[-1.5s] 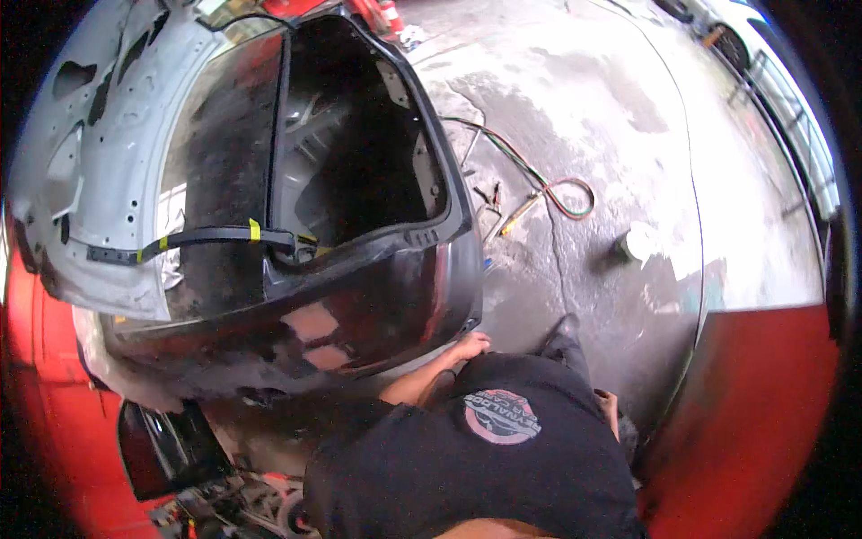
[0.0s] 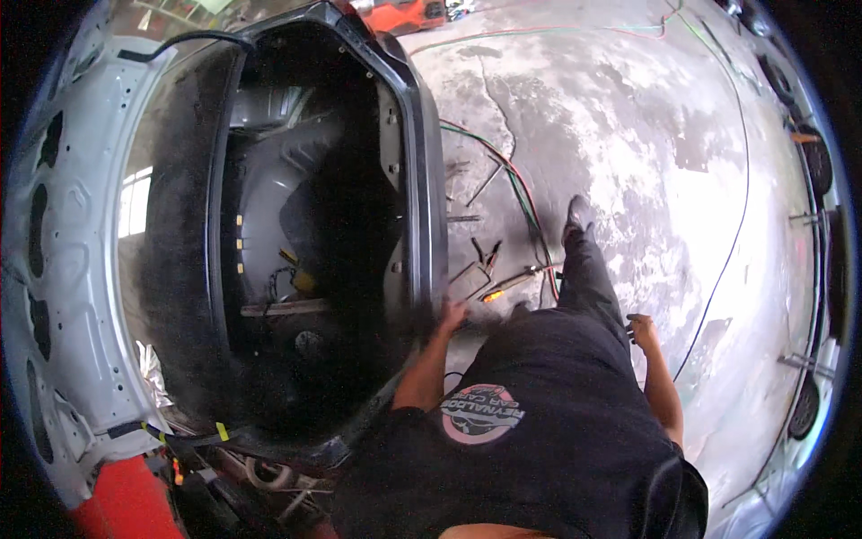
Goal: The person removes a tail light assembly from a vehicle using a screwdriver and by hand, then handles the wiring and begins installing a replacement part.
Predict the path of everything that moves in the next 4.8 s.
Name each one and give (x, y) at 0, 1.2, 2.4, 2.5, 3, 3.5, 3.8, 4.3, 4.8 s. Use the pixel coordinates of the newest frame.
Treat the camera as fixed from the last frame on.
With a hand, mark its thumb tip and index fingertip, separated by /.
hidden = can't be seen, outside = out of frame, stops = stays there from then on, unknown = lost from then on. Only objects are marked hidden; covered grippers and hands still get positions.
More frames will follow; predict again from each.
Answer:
left hand: (463, 300)/(465, 301) (404, 60)/(393, 70) (389, 37)/(377, 53) stops
right hand: (633, 322)/(627, 317) (496, 35)/(493, 39) (344, 6)/(329, 12) (342, 8)/(326, 14) stops

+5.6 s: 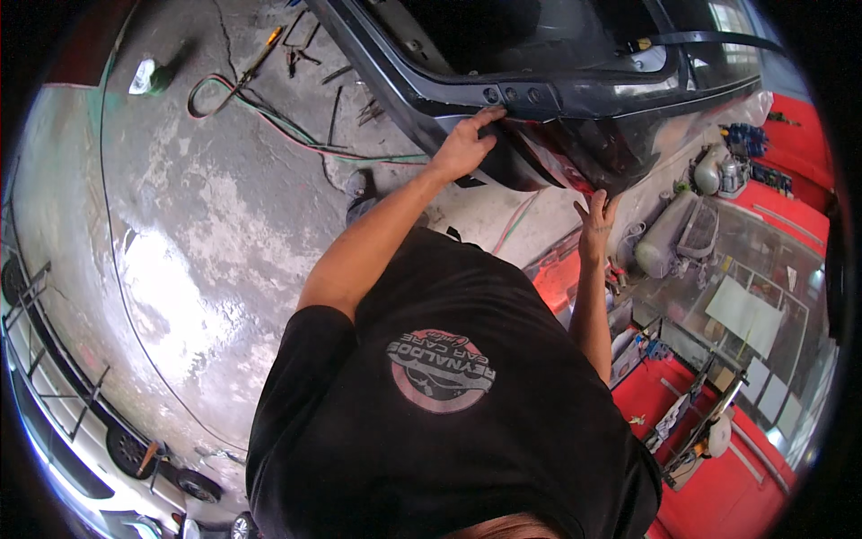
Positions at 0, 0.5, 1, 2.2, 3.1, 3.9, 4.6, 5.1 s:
left hand: (491, 140)/(502, 114) (491, 130)/(501, 113) (497, 125)/(498, 114) (496, 137)/(498, 113) (470, 125)/(472, 98) (494, 134)/(490, 105) (494, 139)/(491, 105) (493, 159)/(492, 115)
right hand: (604, 192)/(618, 182) (603, 192)/(620, 184) (596, 192)/(614, 185) (599, 191)/(616, 183) (597, 188)/(615, 179) (599, 190)/(621, 175) (596, 186)/(618, 173) (584, 192)/(590, 183)

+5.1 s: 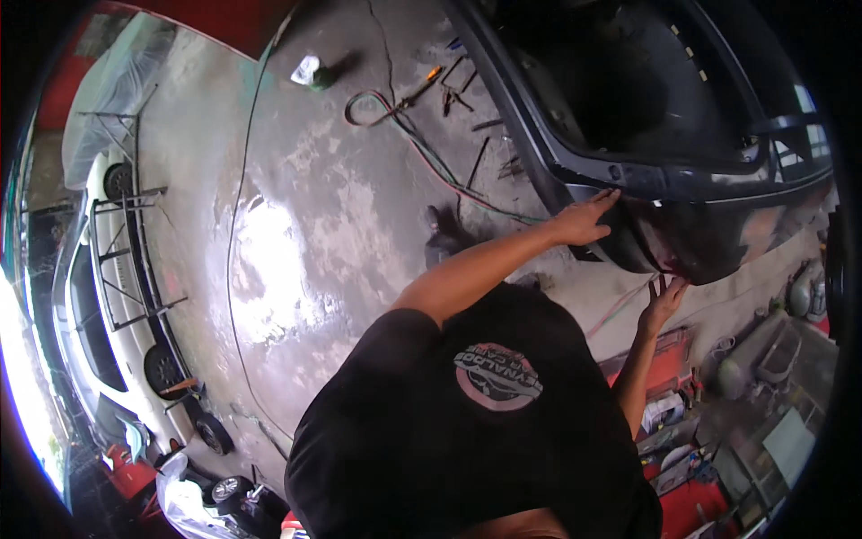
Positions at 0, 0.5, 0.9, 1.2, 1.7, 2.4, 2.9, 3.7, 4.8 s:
left hand: (607, 232)/(613, 191) (435, 194)/(442, 187) (417, 168)/(424, 165) (355, 143)/(359, 144) (419, 43)/(422, 45) (488, 6)/(491, 5) outside outside (303, 128)/(304, 130)
right hand: (680, 280)/(688, 274) (581, 248)/(589, 244) (504, 178)/(507, 175) (503, 88)/(510, 83) (505, 86)/(525, 73) (505, 101)/(525, 76) (501, 115)/(524, 103) (501, 116)/(520, 102) (517, 84)/(532, 72)

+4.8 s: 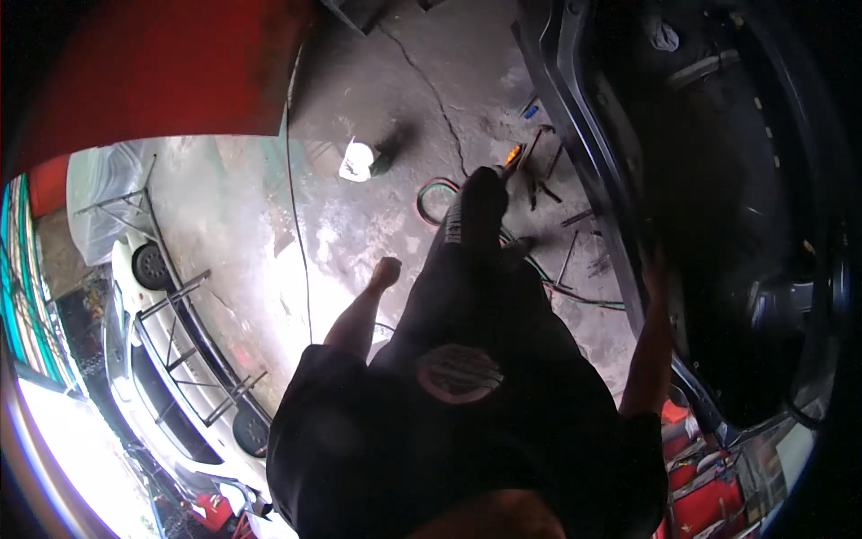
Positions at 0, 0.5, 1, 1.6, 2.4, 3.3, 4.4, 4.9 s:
metal T-handle socket wrench: (567, 257) (567, 257) (567, 257) (567, 257) (567, 257) (567, 257) (563, 271) (567, 276)
left hand: (399, 270)/(400, 269) (410, 198)/(409, 195) (401, 130)/(404, 130) outside outside (572, 174)/(576, 178) (545, 251)/(564, 242) (537, 251)/(556, 243)
right hand: (639, 249)/(654, 234) (548, 217)/(556, 203) (526, 103)/(529, 95) (541, 142)/(547, 137) (493, 180)/(496, 182) (484, 285)/(488, 286) (552, 290)/(544, 286) (551, 274)/(555, 278)

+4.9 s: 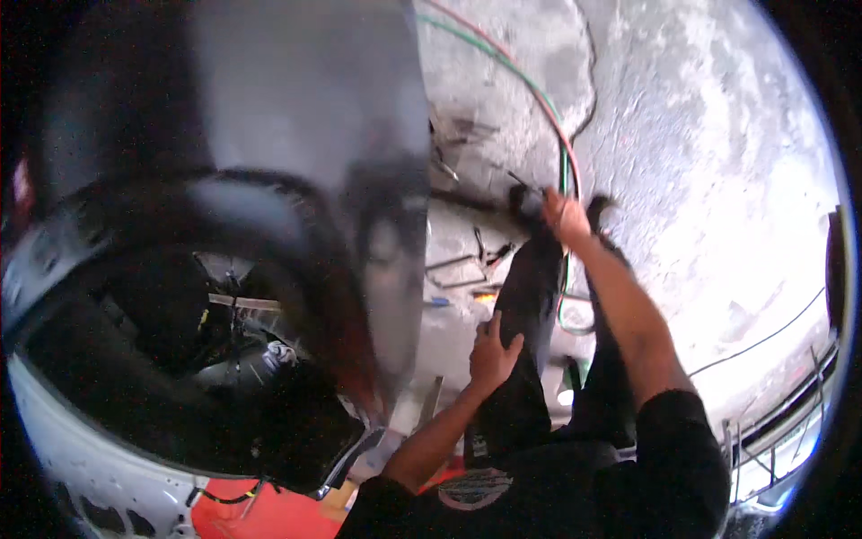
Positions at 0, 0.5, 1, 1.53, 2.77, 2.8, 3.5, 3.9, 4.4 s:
metal T-handle socket wrench: (531, 189) (610, 481) (333, 479) (163, 276) (125, 306) (124, 313) (105, 312) (95, 331) (107, 300)
left hand: (519, 336)/(495, 311) (552, 317)/(554, 299) (191, 231)/(182, 188) (133, 162)/(137, 142) (156, 198)/(198, 163) (153, 200)/(195, 163) (169, 194)/(206, 141) (174, 218)/(214, 153) (167, 216)/(217, 145)
right hand: (550, 207)/(550, 192) (713, 437)/(714, 411) outside/(667, 456) (608, 471)/(558, 266) outside/(468, 258) (553, 538)/(473, 261) (587, 482)/(491, 275) outside/(443, 299) (560, 456)/(463, 216)

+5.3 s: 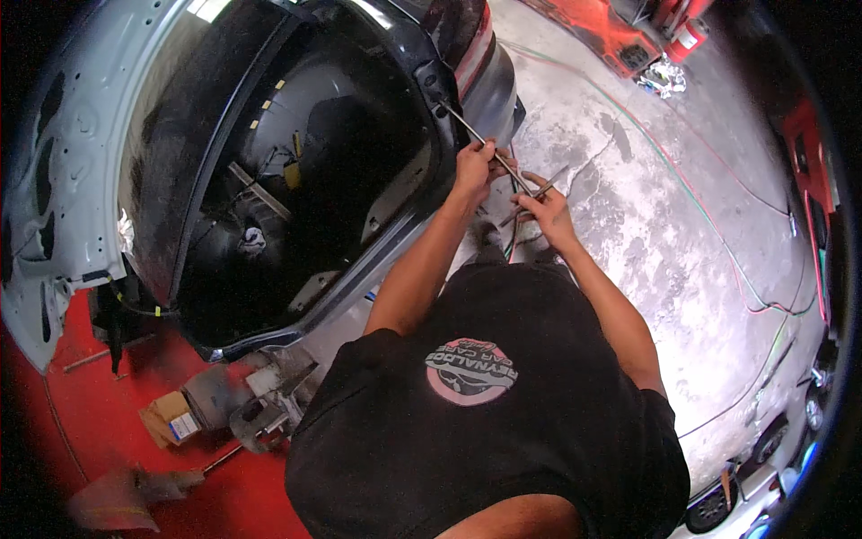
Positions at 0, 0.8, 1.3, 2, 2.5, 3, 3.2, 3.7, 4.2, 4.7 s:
metal T-handle socket wrench: (492, 150) (495, 160) (491, 148) (490, 147) (496, 148) (492, 149) (496, 151) (495, 151) (498, 144) (504, 130)
left hand: (491, 141)/(497, 143) (474, 133)/(485, 137) (470, 122)/(481, 130) (466, 123)/(481, 127) (475, 122)/(485, 127) (466, 126)/(479, 130) (466, 121)/(478, 126) (457, 114)/(466, 116) (444, 99)/(446, 102) (438, 103)/(439, 102)
right hand: (526, 193)/(519, 185) (542, 161)/(538, 151) (510, 174)/(512, 181) (509, 173)/(516, 177) (514, 169)/(516, 181) (504, 170)/(511, 182) (507, 173)/(513, 176) (503, 168)/(511, 172) (511, 165)/(510, 164) (529, 156)/(522, 156)

